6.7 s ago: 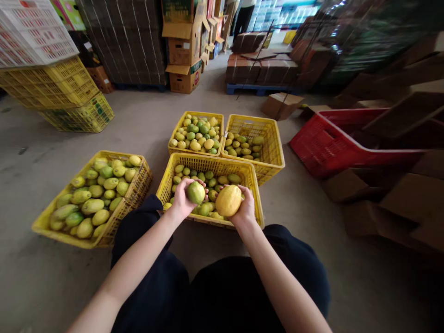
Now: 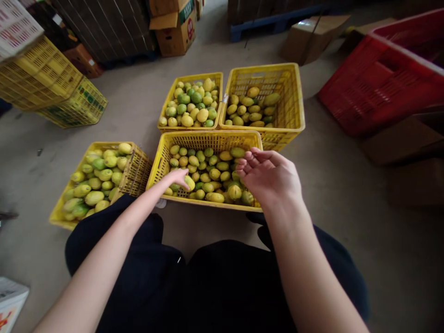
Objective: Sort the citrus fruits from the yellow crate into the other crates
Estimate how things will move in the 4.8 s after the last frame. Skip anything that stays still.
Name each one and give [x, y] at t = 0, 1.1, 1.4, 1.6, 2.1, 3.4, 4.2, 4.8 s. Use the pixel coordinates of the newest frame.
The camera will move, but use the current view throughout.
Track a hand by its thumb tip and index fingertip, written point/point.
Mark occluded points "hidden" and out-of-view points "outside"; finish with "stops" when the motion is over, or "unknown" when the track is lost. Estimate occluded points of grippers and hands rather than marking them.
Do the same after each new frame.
large bumpy yellow-green lemon: [189, 183] [282, 158] [283, 160] [251, 159] [205, 167] [190, 168] [217, 157] [213, 160]
small yellow-green lemon: hidden hidden hidden [190, 155] hidden [170, 166] [178, 160] [175, 159]
right hand: [255, 152]/[257, 149] [295, 150]/[291, 147] [290, 149]/[287, 147] [250, 149]/[253, 147] [192, 161]/[202, 155] [176, 171]/[185, 157] [220, 138]/[208, 149] [214, 141]/[202, 152]

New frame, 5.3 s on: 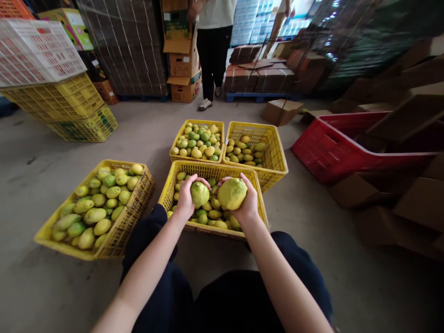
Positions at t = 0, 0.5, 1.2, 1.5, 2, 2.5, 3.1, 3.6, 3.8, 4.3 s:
large bumpy yellow-green lemon: [232, 193] [226, 197] [227, 188] [225, 188] [226, 187] [226, 194] [222, 188] stops
small yellow-green lemon: [200, 193] [201, 194] [198, 184] [197, 184] [195, 181] [191, 189] [196, 183] [196, 175] [195, 175] [194, 186]
left hand: [196, 174]/[204, 184] [198, 176]/[208, 187] [190, 176]/[198, 174] [190, 177]/[198, 174] [187, 174]/[195, 172] [189, 173]/[191, 176] [184, 168]/[190, 167] [187, 172]/[193, 163] [185, 171]/[195, 165] [189, 179]/[198, 172]
right hand: [241, 172]/[226, 182] [232, 177]/[219, 185] [237, 177]/[226, 176] [231, 179]/[224, 178] [230, 177]/[221, 179] [230, 177]/[217, 181] [228, 177]/[219, 177] stops

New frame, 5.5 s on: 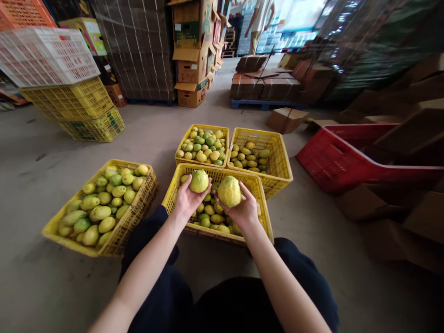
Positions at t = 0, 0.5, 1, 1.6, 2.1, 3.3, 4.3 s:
large bumpy yellow-green lemon: [230, 191] [265, 198] [277, 217] [248, 204] [239, 187] [259, 147] [259, 147]
small yellow-green lemon: [199, 181] [204, 206] hidden hidden hidden [211, 143] [211, 143]
left hand: [192, 175]/[198, 172] [211, 196]/[209, 198] [222, 143]/[220, 138] [200, 198]/[199, 189] [180, 212]/[180, 202] [186, 218]/[184, 211] [216, 176]/[216, 181]
right hand: [238, 183]/[229, 181] [285, 186]/[278, 182] [295, 191]/[290, 187] [266, 186]/[263, 187] [239, 176]/[236, 181] [246, 182]/[242, 183] [247, 190]/[241, 192]

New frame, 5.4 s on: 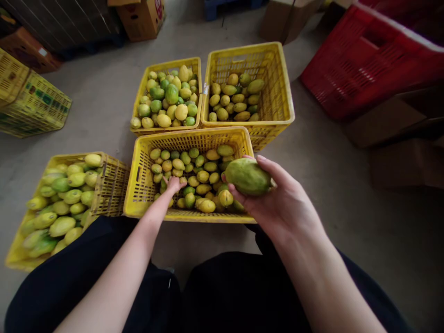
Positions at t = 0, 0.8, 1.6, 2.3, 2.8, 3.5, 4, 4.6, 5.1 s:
large oblong green lemon: [248, 177] [193, 186] [175, 184] [185, 177] [176, 173] [182, 185] [170, 199] [186, 184] [180, 178]
mottled green and yellow lemon: hidden [156, 176] [145, 175] [152, 174] [143, 168] [134, 185] [139, 200] [152, 188] [159, 175]
left hand: [186, 183]/[181, 183] [145, 170]/[155, 172] [128, 155]/[151, 175] [136, 155]/[159, 179] [128, 153]/[148, 165] [125, 163]/[134, 167] [122, 177]/[142, 168] [132, 172]/[148, 165] [147, 168]/[155, 163]
right hand: [253, 159]/[252, 160] [178, 201]/[194, 177] [182, 180]/[178, 176] [192, 151]/[172, 193] [185, 149]/[167, 175] [186, 155]/[175, 168] [179, 170]/[163, 185] [196, 157]/[185, 166] [178, 165]/[182, 164]

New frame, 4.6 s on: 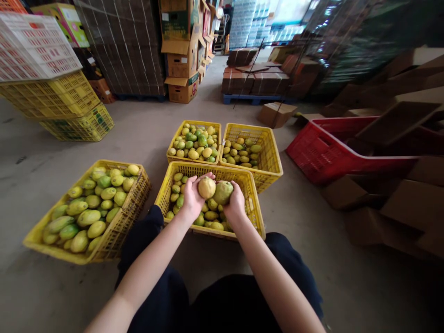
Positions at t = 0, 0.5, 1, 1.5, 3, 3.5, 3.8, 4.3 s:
large oblong green lemon: [223, 192] [219, 188] [223, 181] [227, 190] [220, 190] [224, 189] [222, 188] [227, 175]
mottled green and yellow lemon: [207, 188] [202, 184] [198, 175] [192, 184] [189, 177] [193, 186] stops
left hand: [196, 176]/[209, 174] [195, 178]/[201, 176] [189, 173]/[199, 168] [189, 176]/[195, 172] [179, 174]/[191, 170] [186, 180]/[193, 175] stops
right hand: [232, 177]/[224, 181] [220, 180]/[221, 180] [231, 174]/[220, 174] [234, 179]/[225, 177] [223, 181]/[218, 179] [227, 177]/[222, 177] [232, 172]/[224, 176] [237, 173]/[227, 168]

